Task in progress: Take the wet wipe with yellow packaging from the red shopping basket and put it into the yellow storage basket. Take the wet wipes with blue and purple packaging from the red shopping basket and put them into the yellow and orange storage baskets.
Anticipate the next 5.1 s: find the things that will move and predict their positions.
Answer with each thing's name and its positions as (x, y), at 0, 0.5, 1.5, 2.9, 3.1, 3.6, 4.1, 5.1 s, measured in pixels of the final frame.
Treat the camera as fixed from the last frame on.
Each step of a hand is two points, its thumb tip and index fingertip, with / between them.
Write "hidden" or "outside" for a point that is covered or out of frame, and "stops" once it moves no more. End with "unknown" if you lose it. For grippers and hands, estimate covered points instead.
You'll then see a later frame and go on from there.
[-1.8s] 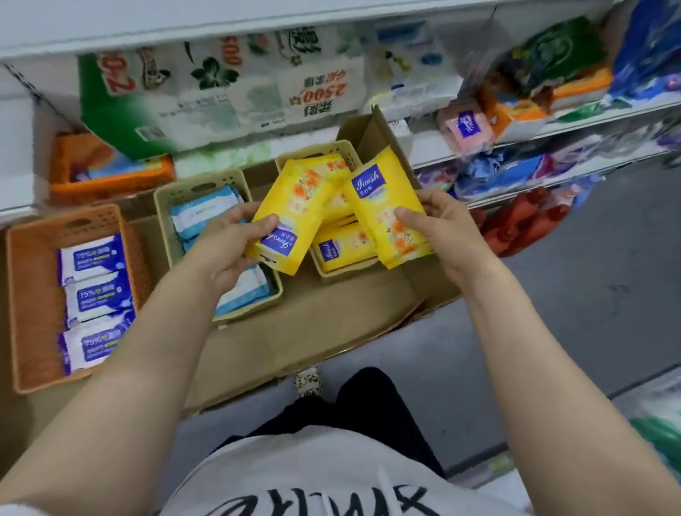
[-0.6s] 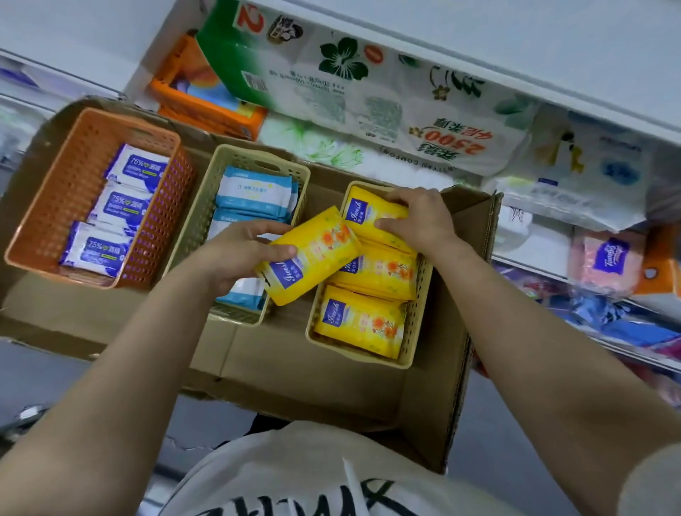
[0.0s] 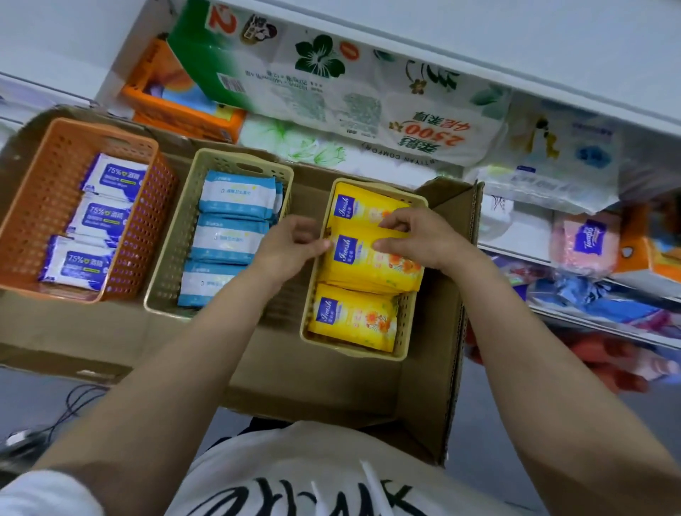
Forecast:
left hand: (330, 243)/(317, 224) (320, 278)/(316, 256) (252, 294)/(245, 283) outside outside outside outside outside
right hand: (373, 243)/(377, 225) (362, 250)/(366, 234) (339, 259)/(350, 228) outside outside outside outside outside

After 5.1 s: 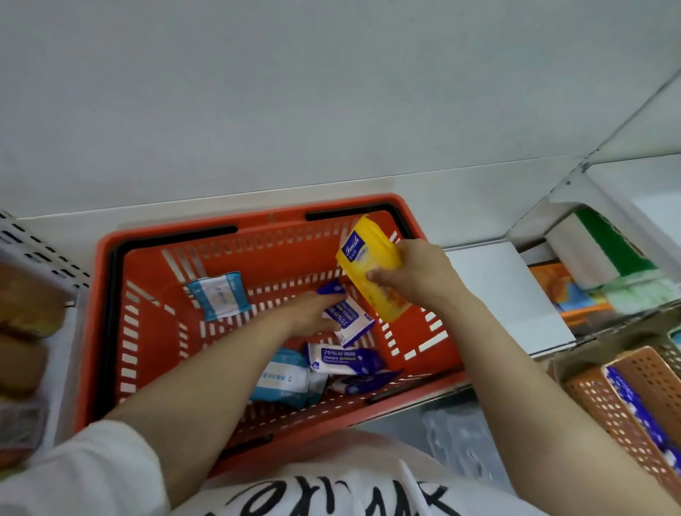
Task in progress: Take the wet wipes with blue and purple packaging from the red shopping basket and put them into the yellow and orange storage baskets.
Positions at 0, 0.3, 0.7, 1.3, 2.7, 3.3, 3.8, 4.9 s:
yellow wet wipe pack: (373, 268) (385, 268) (382, 263) (322, 265) outside outside outside outside
purple and white alcohol wipe pack: (347, 314) (341, 323) (311, 320) (265, 264) outside outside outside outside
left hand: (339, 325)/(344, 292) (331, 324)/(330, 300) (314, 324)/(308, 294) (275, 268)/(275, 264) outside outside outside outside
right hand: (366, 272)/(390, 265) (379, 271)/(401, 267) (374, 266)/(391, 258) (315, 267)/(314, 262) outside outside outside outside

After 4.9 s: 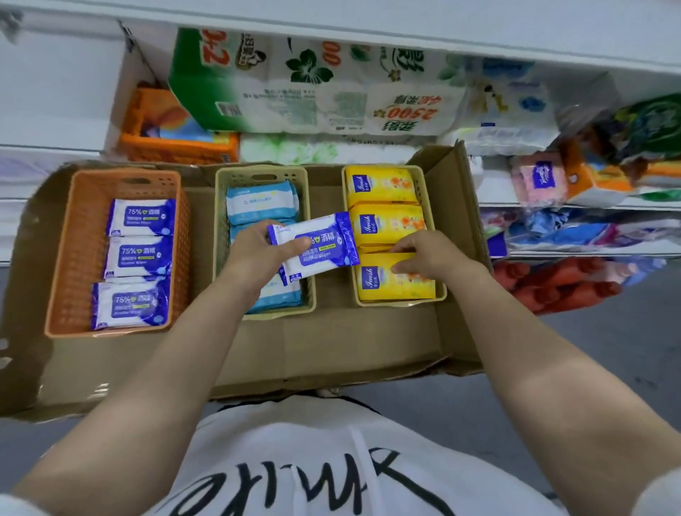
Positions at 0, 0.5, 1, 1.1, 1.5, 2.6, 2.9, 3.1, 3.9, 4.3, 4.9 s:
purple and white alcohol wipe pack: (315, 246) (334, 256) (290, 253) (265, 250) (163, 257) (137, 256) stops
left hand: (310, 239)/(293, 237) (327, 246)/(317, 242) (273, 236)/(273, 235) (236, 229)/(237, 231) (58, 242)/(52, 237) (71, 266)/(76, 255) (70, 266)/(75, 253) (63, 264)/(71, 256) outside outside outside
right hand: (391, 267)/(389, 248) (389, 266)/(393, 245) (290, 251)/(294, 243) (260, 246)/(269, 239) (138, 251)/(150, 243) (129, 225)/(137, 199) (129, 225)/(135, 198) (111, 213)/(128, 188) outside outside outside

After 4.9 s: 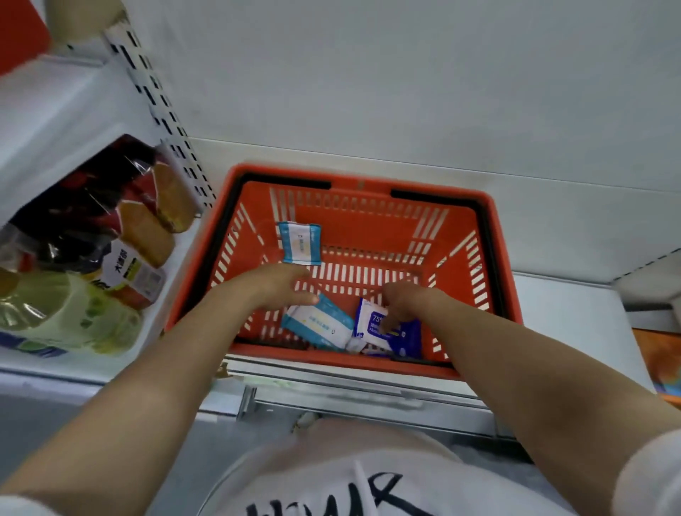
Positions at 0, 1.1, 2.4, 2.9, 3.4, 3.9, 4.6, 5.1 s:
purple and white alcohol wipe pack: (387, 329) (411, 263) outside outside outside outside outside outside
light blue wet wipe pack: (319, 322) (337, 283) outside outside outside outside outside outside
left hand: (319, 297)/(311, 271) (336, 286)/(335, 281) outside outside outside outside outside outside
right hand: (384, 334)/(386, 304) (404, 249)/(420, 255) outside outside outside outside outside outside

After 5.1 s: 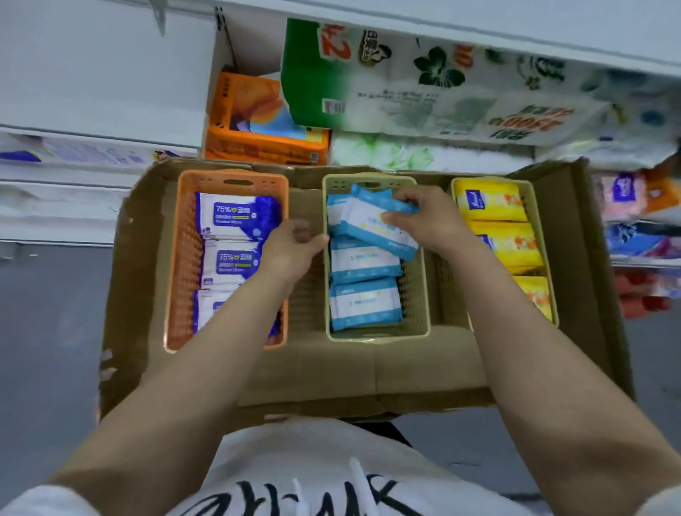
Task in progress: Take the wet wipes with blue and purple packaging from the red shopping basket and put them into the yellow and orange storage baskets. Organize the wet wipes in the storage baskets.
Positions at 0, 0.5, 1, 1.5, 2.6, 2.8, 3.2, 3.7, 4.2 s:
light blue wet wipe pack: (379, 222) (368, 255) (365, 258) stops
left hand: (327, 236)/(312, 228) (337, 256)/(323, 232) (336, 254)/(322, 230) (288, 247)/(274, 232) outside outside outside outside outside
right hand: (382, 215)/(388, 206) (370, 245)/(368, 229) (366, 249)/(363, 231) (346, 222)/(354, 202) outside outside outside outside outside

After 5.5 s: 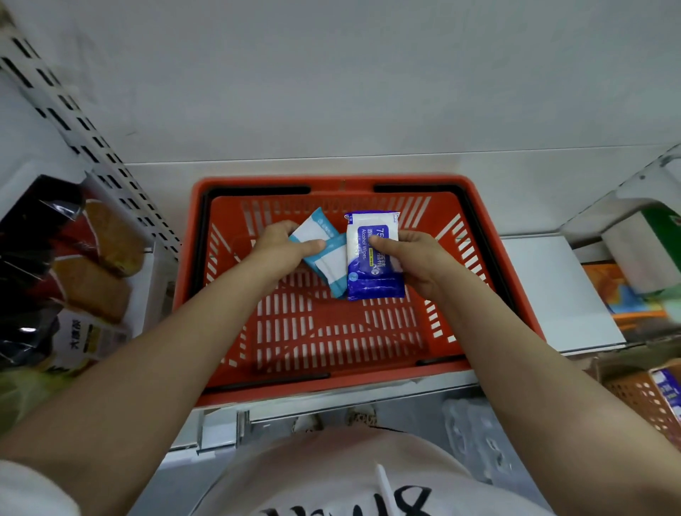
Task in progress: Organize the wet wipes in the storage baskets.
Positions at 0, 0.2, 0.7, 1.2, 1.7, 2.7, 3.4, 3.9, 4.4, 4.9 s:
purple and white alcohol wipe pack: (373, 255) (375, 252) (480, 281) outside outside outside stops
light blue wet wipe pack: (335, 265) (343, 236) (432, 259) outside outside outside outside outside outside outside
light blue wet wipe pack: (314, 231) (313, 218) (381, 226) (668, 439) outside outside (677, 448) outside outside outside
left hand: (325, 243)/(312, 236) (326, 227)/(316, 219) (409, 211)/(419, 229) outside outside outside outside outside outside outside
right hand: (367, 242)/(372, 242) (371, 237)/(375, 238) (465, 255)/(463, 249) outside outside outside outside outside outside outside

